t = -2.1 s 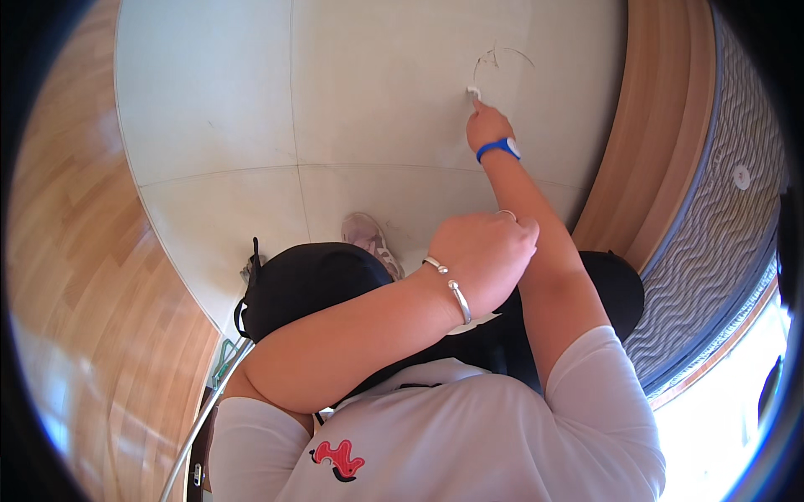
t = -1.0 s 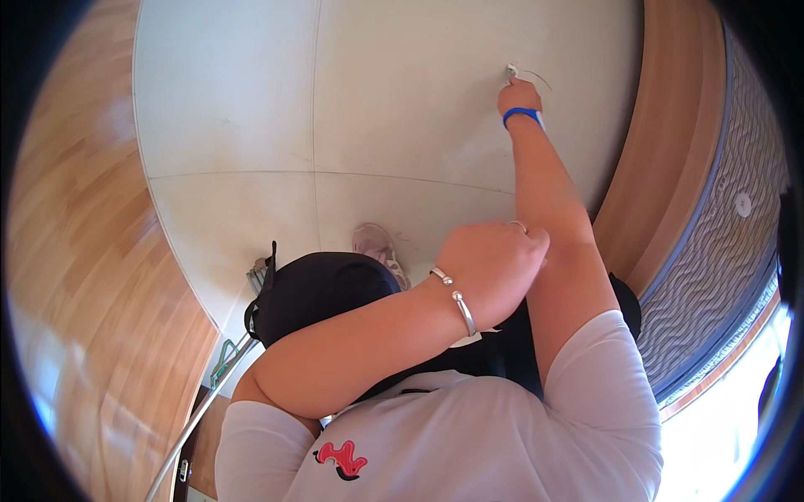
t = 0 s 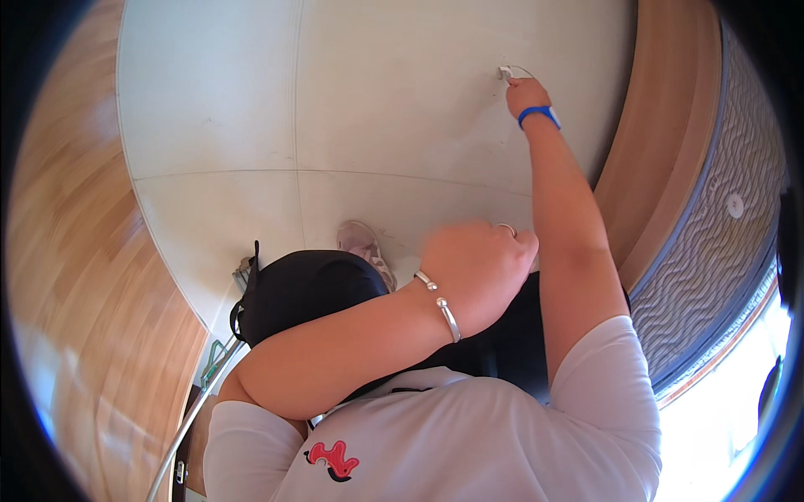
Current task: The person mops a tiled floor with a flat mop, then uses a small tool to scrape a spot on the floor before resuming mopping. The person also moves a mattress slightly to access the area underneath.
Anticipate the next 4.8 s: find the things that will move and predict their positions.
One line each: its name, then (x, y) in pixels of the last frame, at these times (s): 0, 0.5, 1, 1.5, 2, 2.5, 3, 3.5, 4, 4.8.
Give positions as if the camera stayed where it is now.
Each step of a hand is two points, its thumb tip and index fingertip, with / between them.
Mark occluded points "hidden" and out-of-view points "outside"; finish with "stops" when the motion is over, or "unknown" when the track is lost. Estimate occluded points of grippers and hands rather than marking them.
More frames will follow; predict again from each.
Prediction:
small scraper with blue handle: (506, 75) (499, 85) (493, 75) (506, 56) (504, 80) (521, 64) (507, 70) (515, 76) (502, 82) (495, 73)
left hand: (519, 262)/(506, 258) (518, 262)/(503, 258) (515, 267)/(500, 263) (510, 268)/(497, 261) (514, 262)/(500, 258) (508, 268)/(496, 265) (518, 273)/(504, 268) (513, 274)/(499, 270) (519, 276)/(504, 270) (516, 285)/(501, 280)
right hand: (509, 82)/(510, 87) (503, 99)/(504, 91) (496, 89)/(495, 86) (507, 63)/(508, 68) (505, 90)/(506, 90) (518, 71)/(519, 69) (507, 78)/(510, 77) (516, 87)/(515, 82) (508, 90)/(509, 91) (498, 82)/(499, 87)

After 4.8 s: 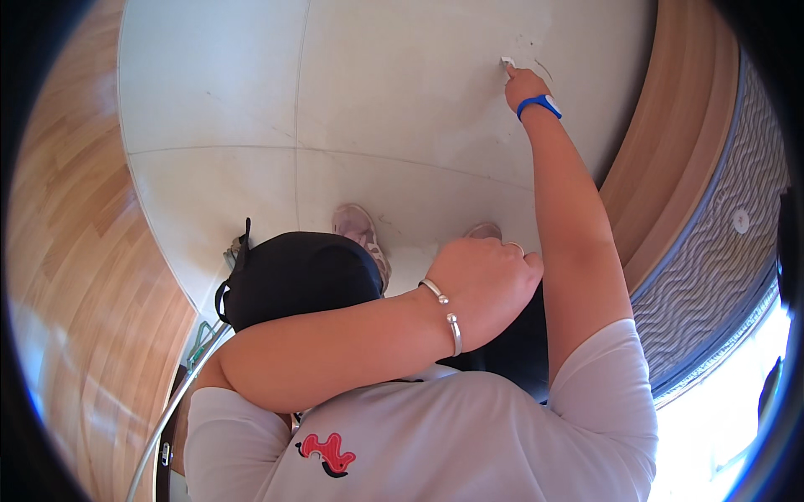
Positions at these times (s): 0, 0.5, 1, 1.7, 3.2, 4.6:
small scraper with blue handle: (509, 65) (514, 72) (526, 78) (561, 96) (537, 68) (506, 74)
left hand: (520, 283)/(506, 276) (520, 278)/(506, 273) (512, 280)/(499, 271) (508, 278)/(495, 269) stops
right hand: (511, 74)/(512, 80) (513, 80)/(513, 76) (526, 90)/(526, 79) (569, 102)/(562, 94) (564, 82)/(553, 76) (525, 86)/(521, 83)

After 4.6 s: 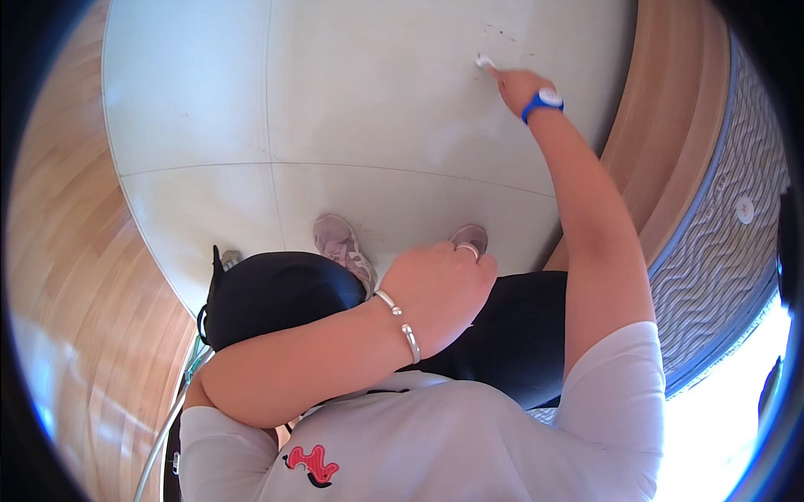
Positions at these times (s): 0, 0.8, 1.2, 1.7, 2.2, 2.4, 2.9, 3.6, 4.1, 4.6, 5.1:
small scraper with blue handle: (487, 67) (487, 56) (491, 61) (495, 98) (487, 110) (492, 104) (485, 74) (481, 93) (613, 93) (545, 26) outside
left hand: (478, 292)/(468, 281) (471, 293)/(460, 283) (467, 296)/(458, 285) (462, 295)/(458, 286) (469, 294)/(458, 285) (467, 293)/(457, 283) (458, 300)/(454, 288) (433, 305)/(445, 288) (513, 237)/(508, 228) (434, 169)/(433, 160) (560, 194)/(566, 175)
right hand: (508, 79)/(504, 75) (484, 68)/(486, 78) (487, 78)/(489, 79) (494, 111)/(498, 99) (491, 109)/(492, 102) (491, 118)/(499, 99) (486, 87)/(486, 79) (486, 98)/(482, 90) (634, 99)/(613, 82) (553, 38)/(550, 25) outside

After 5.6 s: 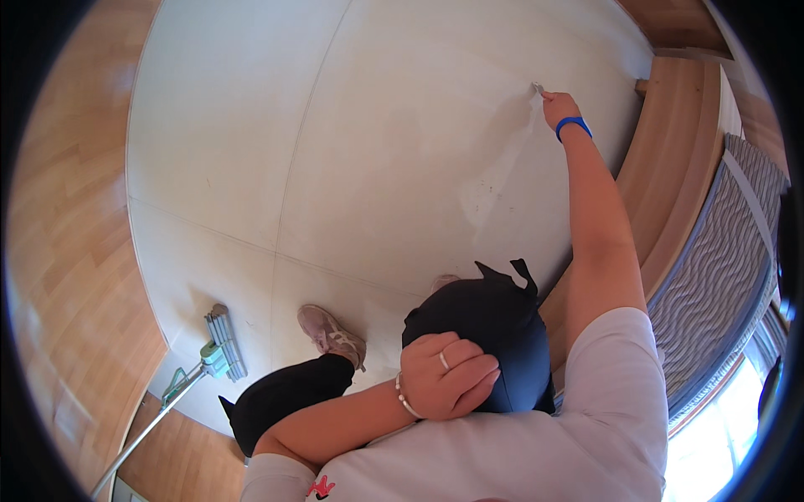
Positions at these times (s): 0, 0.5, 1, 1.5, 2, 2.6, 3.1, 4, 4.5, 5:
small scraper with blue handle: (540, 90) (529, 103) (545, 87) (508, 140) (398, 168) (242, 263) (312, 290) outside outside outside
left hand: (488, 366)/(493, 362) (500, 378)/(504, 372) (499, 376)/(502, 371) (459, 374)/(457, 371) (386, 392)/(390, 374) (371, 419)/(380, 406) (475, 437)/(477, 429) outside outside outside
right hand: (544, 101)/(541, 100) (535, 103)/(535, 103) (540, 92)/(542, 97) (510, 158)/(510, 147) (408, 167)/(396, 157) (247, 259)/(249, 280) (316, 300)/(326, 304) outside outside outside

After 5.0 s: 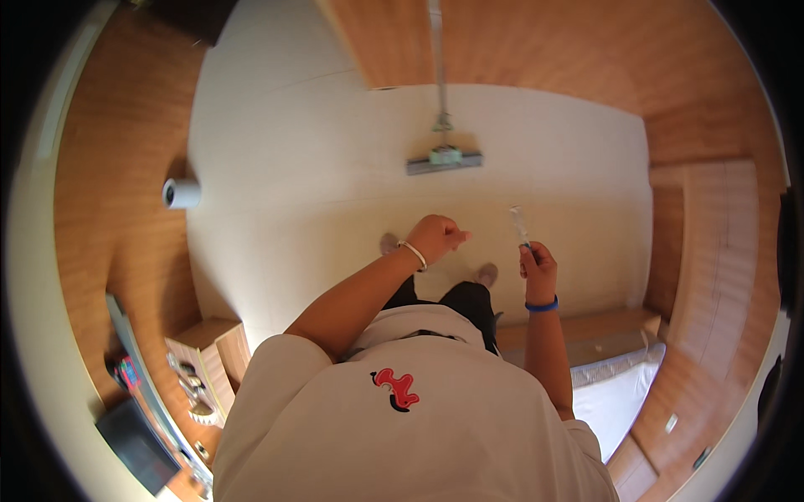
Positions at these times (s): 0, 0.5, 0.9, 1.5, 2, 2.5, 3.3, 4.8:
small scraper with blue handle: (523, 233) (354, 184) (374, 111) outside outside (404, 88) hidden (309, 178)
green sponge mop with metal pole: (440, 69) (440, 69) (440, 69) (430, 13) (388, 77) (478, 145) (425, 160) (447, 207)
left hand: (468, 233)/(458, 242) (364, 191)/(378, 202) (368, 115)/(365, 121) outside outside (402, 89)/(402, 84) (284, 107)/(266, 119) (315, 192)/(306, 190)
right hand: (523, 250)/(521, 250) (361, 216)/(358, 189) (401, 181)/(404, 176) (410, 158)/(414, 161) (396, 72)/(392, 69) (487, 133)/(482, 134) (387, 153)/(390, 154) (424, 208)/(430, 204)

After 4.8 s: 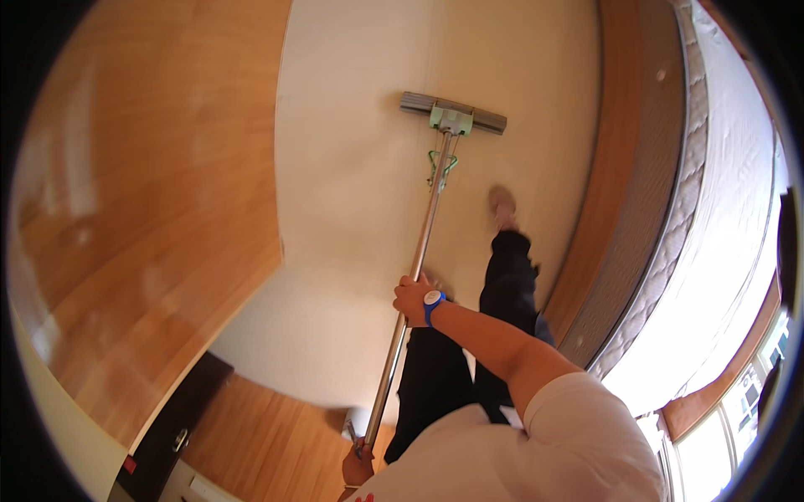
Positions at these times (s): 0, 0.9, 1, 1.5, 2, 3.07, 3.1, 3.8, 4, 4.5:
small scraper with blue handle: (357, 442) (419, 360) (385, 412) (394, 424) (535, 98) hidden hidden (439, 380) (388, 418) (374, 450)
green sponge mop with metal pole: (420, 261) (493, 188) (469, 246) (482, 231) (546, 69) (452, 322) (456, 318) (486, 294) (463, 323) (443, 359)
left hand: (368, 444)/(367, 439) (425, 375)/(414, 356) (390, 421)/(383, 404) (404, 427)/(393, 415) (544, 120)/(529, 105) (370, 464)/(363, 448) (376, 464)/(368, 448) (440, 390)/(437, 369) (392, 425)/(389, 409) (379, 457)/(373, 444)
right hand: (411, 315)/(408, 304) (477, 223)/(470, 205) (455, 282)/(448, 267) (462, 273)/(459, 267) (553, 58)/(542, 40) (415, 393)/(413, 389) (422, 387)/(419, 384) (492, 285)/(491, 276) (444, 344)/(444, 338) (422, 383)/(421, 381)

